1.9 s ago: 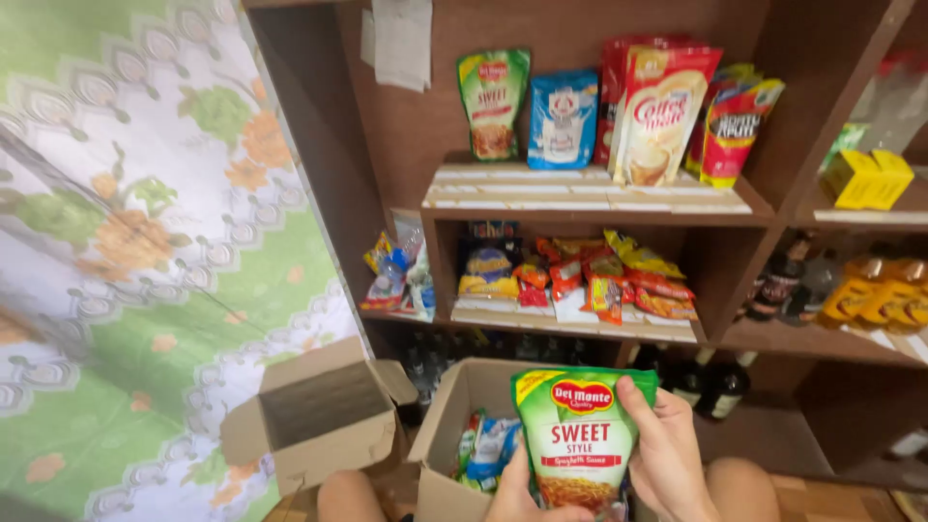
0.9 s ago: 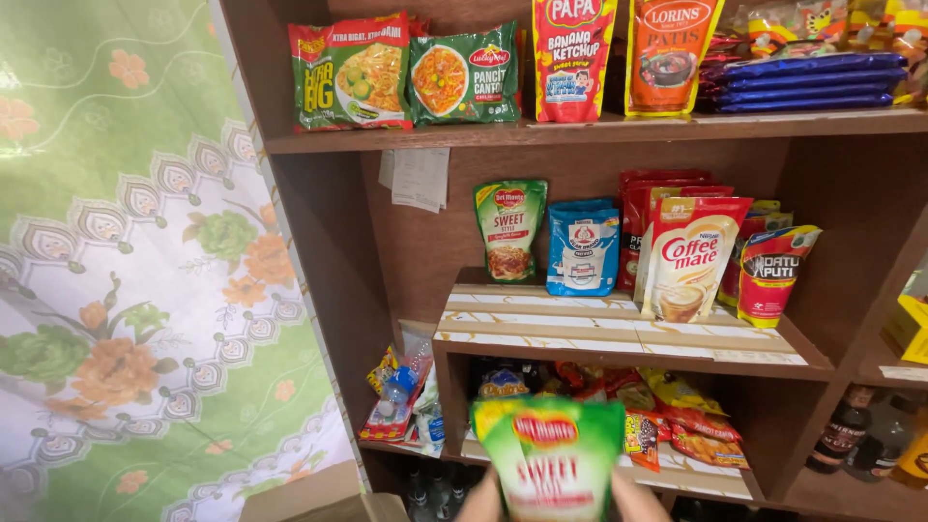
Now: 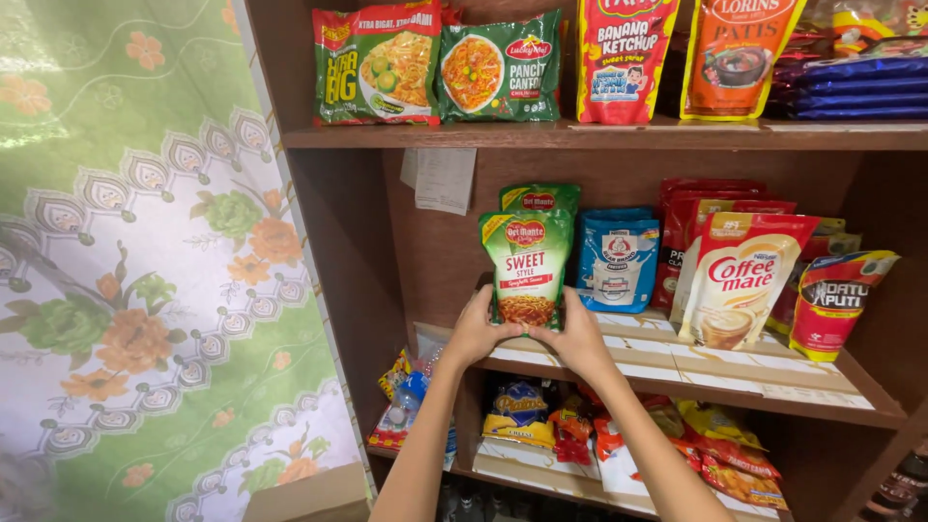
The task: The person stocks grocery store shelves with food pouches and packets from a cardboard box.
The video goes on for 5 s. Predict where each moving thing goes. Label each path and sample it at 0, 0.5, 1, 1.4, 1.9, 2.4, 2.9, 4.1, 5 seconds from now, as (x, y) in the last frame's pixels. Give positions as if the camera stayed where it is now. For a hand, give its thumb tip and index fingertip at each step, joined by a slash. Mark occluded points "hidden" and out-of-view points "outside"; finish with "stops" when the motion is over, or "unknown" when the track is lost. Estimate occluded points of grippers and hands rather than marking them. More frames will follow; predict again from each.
left hand: (523, 331)/(503, 293) (499, 257)/(491, 252) (505, 253)/(500, 240) (537, 296)/(483, 264) (519, 310)/(510, 297) (515, 307)/(517, 292) (519, 322)/(516, 299) outside outside
right hand: (530, 332)/(555, 293) (527, 339)/(523, 313) (529, 333)/(524, 325) (536, 330)/(526, 311) (530, 321)/(530, 305) (532, 324)/(532, 295) (530, 331)/(532, 321) unknown

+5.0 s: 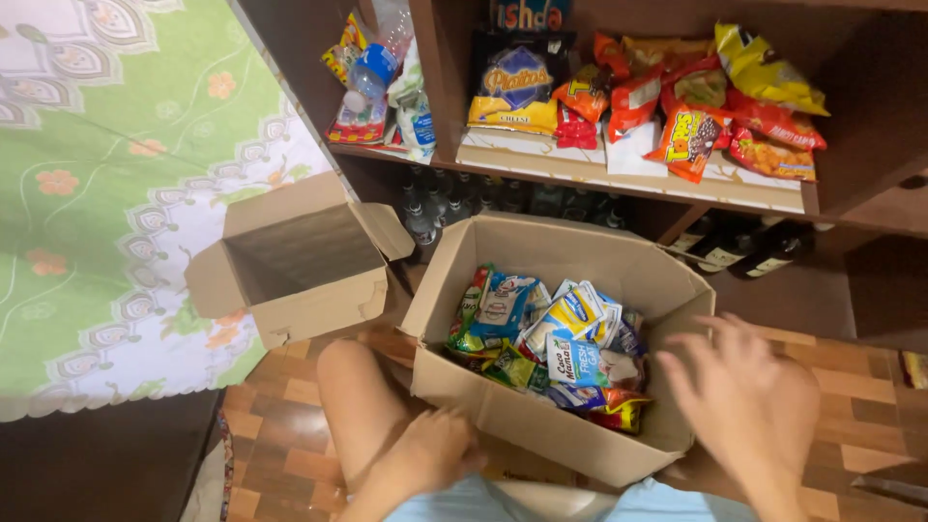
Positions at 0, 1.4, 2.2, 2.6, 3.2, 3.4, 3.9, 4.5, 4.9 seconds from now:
green Del Monte Original Style tomato sauce pouch: (471, 304) (478, 296) (564, 321) (583, 314) (559, 311) (559, 313) (557, 321) (520, 313) (541, 311)
left hand: (477, 462)/(465, 448) (477, 329)/(475, 323) (533, 301)/(544, 302) (567, 317)/(564, 305) (554, 315)/(549, 298) (559, 321)/(558, 309) (551, 326)/(548, 319) (524, 289)/(484, 265) (555, 310)/(550, 296)
right hand: (662, 364)/(674, 347) (581, 357)/(586, 353) (557, 354)/(555, 314) (592, 302)/(581, 300) (569, 325)/(566, 317) (570, 321)/(572, 312) (569, 331)/(566, 329) (547, 354)/(537, 339) (533, 365)/(545, 323)

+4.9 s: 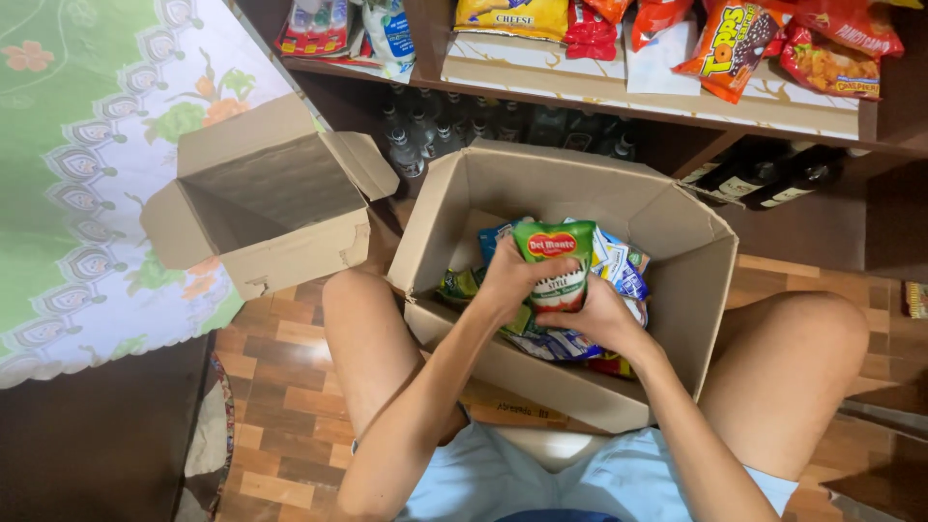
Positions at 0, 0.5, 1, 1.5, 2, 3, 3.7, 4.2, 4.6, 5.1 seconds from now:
green Del Monte Original Style tomato sauce pouch: (555, 265) (548, 267) (551, 274) (553, 272) (547, 273) (556, 282) (575, 293) (530, 268) (568, 293) (623, 367)
left hand: (568, 260)/(562, 242) (518, 208)/(535, 215) (552, 243)/(554, 234) (561, 250)/(558, 234) (561, 252)/(553, 234) (551, 239)/(563, 249) (572, 291)/(578, 286) (506, 224)/(509, 226) (565, 264)/(575, 271) (648, 357)/(664, 365)
right hand: (542, 319)/(554, 271) (562, 308)/(553, 273) (557, 321)/(549, 287) (555, 315)/(546, 285) (566, 295)/(555, 279) (574, 284)/(568, 289) (547, 321)/(551, 282) (537, 338)/(540, 289) (550, 340)/(561, 297) (583, 383)/(589, 347)

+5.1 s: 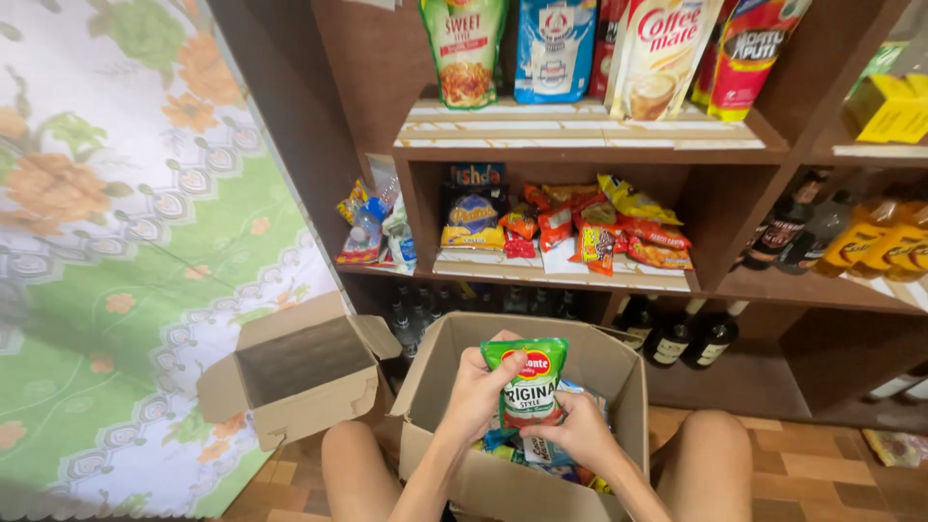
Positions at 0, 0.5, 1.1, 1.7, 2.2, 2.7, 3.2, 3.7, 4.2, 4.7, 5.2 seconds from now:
green Del Monte Original Style tomato sauce pouch: (528, 384) (524, 307) (514, 223) (440, 41) (449, 46) (454, 46) (458, 85) hidden hidden hidden hidden
blue Bear Brand milk powder pouch: (497, 439) (497, 439) (497, 439) (497, 439) (497, 439) (497, 439) (497, 439) (498, 429) (502, 444) (524, 444) (549, 403)
left hand: (523, 354)/(535, 361) (520, 268)/(532, 268) (499, 268)/(498, 196) (445, 92)/(436, 53) (455, 103)/(446, 72) (460, 103)/(449, 74) (438, 123)/(421, 90) (506, 426)/(508, 410) (489, 435)/(471, 401) (515, 404)/(487, 399) (522, 390)/(507, 354)
right hand: (525, 434)/(527, 411) (521, 372)/(523, 337) (520, 288)/(550, 207) (448, 93)/(464, 16) (457, 97)/(468, 76) (460, 94)/(472, 80) (489, 149)/(494, 120) (520, 410)/(517, 386) (520, 460)/(508, 432) (528, 412)/(531, 410) (546, 402)/(571, 372)

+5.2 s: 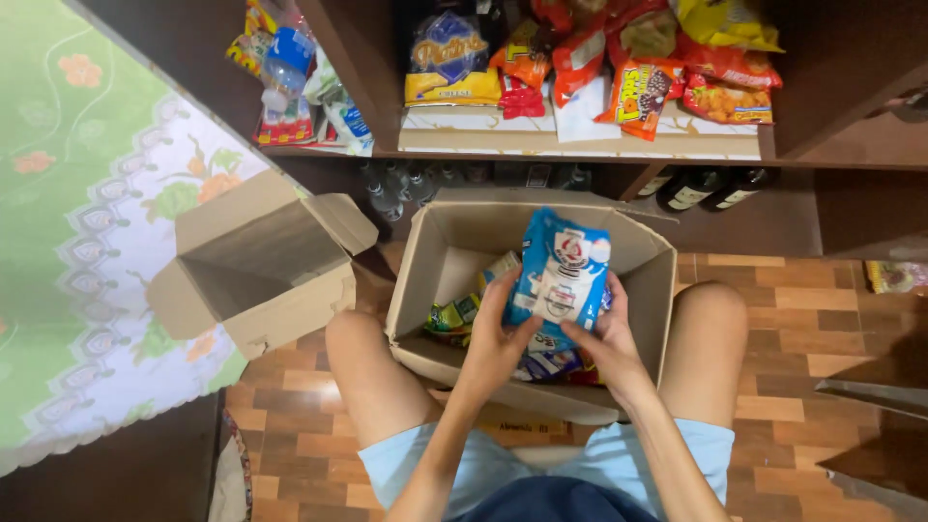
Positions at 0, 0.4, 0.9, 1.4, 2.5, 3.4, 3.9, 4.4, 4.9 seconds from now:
blue Bear Brand milk powder pouch: (561, 276) (578, 313) (575, 375) (555, 394) (543, 383) (542, 387) (533, 377) (558, 379) (568, 422)
left hand: (539, 313)/(519, 267) (564, 368)/(535, 310) (527, 409)/(522, 380) (499, 416)/(502, 398) (517, 416)/(525, 394) (526, 384)/(524, 373) (518, 405)/(514, 390) (552, 420)/(531, 348) (561, 443)/(536, 382)
right hand: (567, 314)/(599, 270) (657, 320)/(610, 281) (621, 402)/(627, 375) (610, 410)/(611, 399) (572, 414)/(568, 392) (560, 384)/(555, 372) (563, 411)/(556, 378) (561, 384)/(554, 357) (578, 388)/(568, 374)

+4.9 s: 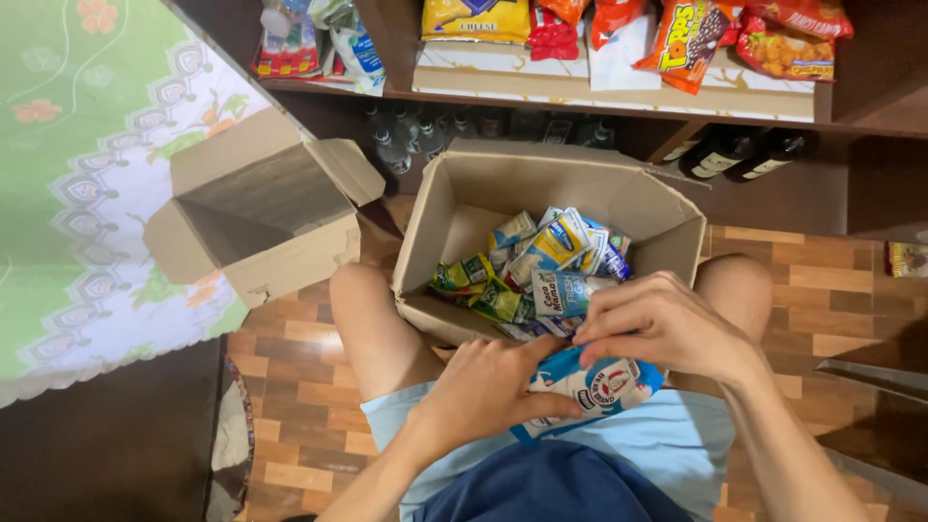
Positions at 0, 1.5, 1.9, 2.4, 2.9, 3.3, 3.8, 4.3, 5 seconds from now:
blue Bear Brand milk powder pouch: (587, 389) (558, 375) (588, 318) (590, 323) (567, 322) (562, 335) (639, 160) hidden outside
left hand: (578, 409)/(552, 346) (552, 303)/(538, 305) (505, 281)/(496, 265) (538, 328)/(531, 324) (531, 311)/(528, 292) (546, 362)/(530, 310) (590, 200)/(570, 97) unknown
right hand: (597, 354)/(587, 339) (581, 389)/(609, 354) (615, 348)/(619, 310) (645, 339)/(628, 301) (574, 339)/(585, 301) (572, 369)/(586, 326) (640, 213)/(656, 169) unknown

